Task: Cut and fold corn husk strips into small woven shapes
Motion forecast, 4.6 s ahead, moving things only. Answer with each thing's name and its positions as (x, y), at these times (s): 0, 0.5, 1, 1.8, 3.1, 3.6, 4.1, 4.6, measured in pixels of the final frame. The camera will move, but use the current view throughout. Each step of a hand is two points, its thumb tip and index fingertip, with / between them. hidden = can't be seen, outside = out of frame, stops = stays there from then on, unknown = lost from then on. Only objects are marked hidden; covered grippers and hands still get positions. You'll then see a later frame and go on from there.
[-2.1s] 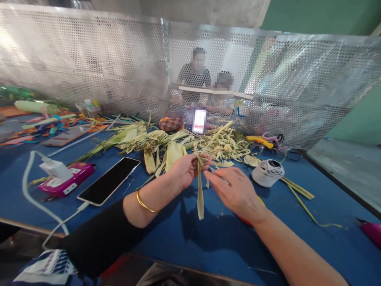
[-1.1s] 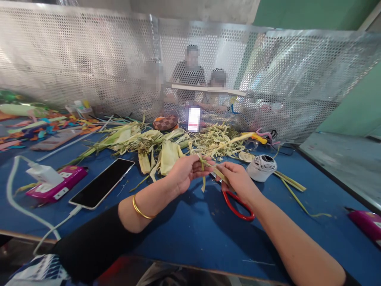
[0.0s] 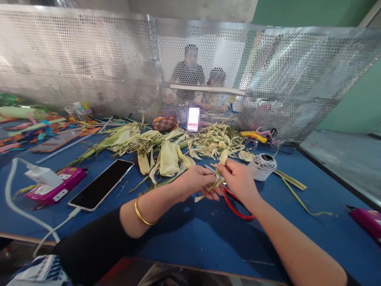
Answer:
corn husk strip weaving: (218, 179) (210, 173) (211, 176) (214, 170) (215, 166) (210, 164) (213, 167) (212, 168)
left hand: (218, 181)/(222, 189) (214, 169)/(215, 178) (215, 173)/(218, 182) (215, 170)/(216, 174) (216, 170)/(217, 169) (211, 166)/(208, 164) (214, 168)/(211, 166) (213, 168)/(210, 167)
right hand: (218, 164)/(224, 174) (214, 170)/(215, 173) (211, 174)/(212, 170) (213, 174)/(213, 176) (218, 164)/(220, 170) (223, 166)/(215, 166) (230, 152)/(226, 159) (222, 162)/(218, 172)

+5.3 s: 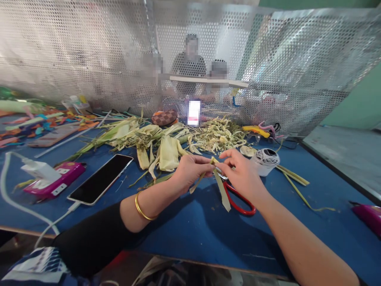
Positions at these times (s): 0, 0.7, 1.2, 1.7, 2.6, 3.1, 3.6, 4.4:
corn husk strip weaving: (214, 164) (214, 166) (225, 185) (224, 183) (215, 170) (208, 164) stops
left hand: (217, 168)/(217, 166) (218, 176)/(224, 174) (224, 193)/(227, 192) (233, 191)/(225, 195) (219, 172)/(214, 178) (214, 162)/(211, 167) (210, 160)/(211, 161) (210, 159)/(206, 164)
right hand: (217, 163)/(218, 163) (217, 164)/(216, 169) (228, 154)/(230, 162) (231, 149)/(231, 154) (221, 159)/(219, 160) (207, 179)/(201, 177) (206, 182)/(203, 185) (208, 174)/(216, 187)

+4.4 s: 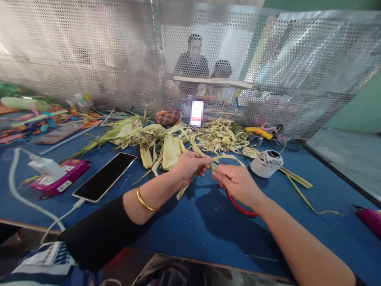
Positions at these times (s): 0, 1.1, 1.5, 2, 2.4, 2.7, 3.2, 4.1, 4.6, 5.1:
corn husk strip weaving: (211, 164) (218, 175) (216, 171) (211, 164) (212, 164) (210, 157) (213, 160) (222, 170) (224, 190) (214, 168)
left hand: (213, 159)/(209, 164) (225, 173)/(220, 183) (223, 173)/(218, 178) (214, 163)/(216, 163) (213, 163)/(215, 159) (211, 154)/(212, 156) (216, 159)/(216, 161) (231, 176)/(229, 182) (233, 197)/(227, 203) (218, 164)/(217, 171)
right hand: (212, 174)/(220, 187) (221, 164)/(222, 173) (223, 163)/(225, 171) (213, 176)/(206, 174) (213, 180)/(206, 180) (219, 164)/(219, 163) (222, 159)/(218, 166) (219, 164)/(224, 172) (230, 154)/(230, 162) (222, 166)/(223, 175)

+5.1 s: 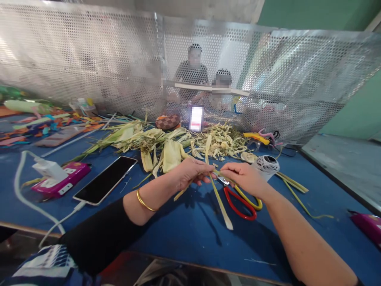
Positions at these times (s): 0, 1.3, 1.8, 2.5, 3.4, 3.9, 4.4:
corn husk strip weaving: (213, 172) (204, 165) (211, 167) (208, 175) (207, 171) (215, 166) (204, 159)
left hand: (216, 168)/(216, 174) (205, 162)/(212, 166) (214, 168)/(215, 171) (210, 171)/(215, 176) (209, 163)/(216, 167) (213, 166)/(218, 170) (209, 161)/(207, 163)
right hand: (220, 169)/(222, 178) (210, 182)/(203, 175) (219, 170)/(215, 166) (214, 178)/(213, 183) (211, 180)/(206, 182) (218, 166)/(221, 173) (216, 169)/(216, 171)

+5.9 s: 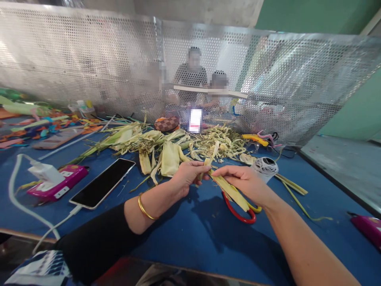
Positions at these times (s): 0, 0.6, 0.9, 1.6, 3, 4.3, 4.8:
corn husk strip weaving: (209, 167) (214, 171) (213, 171) (213, 172) (215, 177) (215, 177) (212, 171)
left hand: (213, 168)/(210, 172) (217, 174)/(208, 171) (215, 174)/(208, 171) (212, 174)/(207, 171) (217, 185)/(218, 187) (218, 184)/(217, 187) (219, 178)/(216, 182)
right hand: (220, 177)/(212, 178) (223, 165)/(224, 176) (219, 167)/(220, 178) (218, 172)/(218, 178) (215, 176)/(212, 177) (217, 176)/(220, 179) (217, 174)/(213, 171)

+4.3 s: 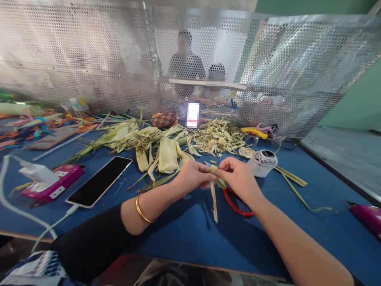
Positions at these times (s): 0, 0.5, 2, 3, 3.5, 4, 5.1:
corn husk strip weaving: (213, 172) (210, 166) (215, 185) (221, 183) (215, 172) (208, 166) (204, 163)
left hand: (216, 178)/(215, 182) (216, 173)/(214, 177) (218, 191)/(218, 193) (231, 193)/(219, 200) (223, 178)/(219, 185) (218, 167)/(214, 175) (209, 160)/(209, 164)
right hand: (215, 171)/(219, 174) (215, 169)/(211, 166) (212, 176)/(216, 180) (229, 152)/(229, 159) (219, 160)/(220, 168) (233, 154)/(232, 155) (207, 186)/(200, 182)

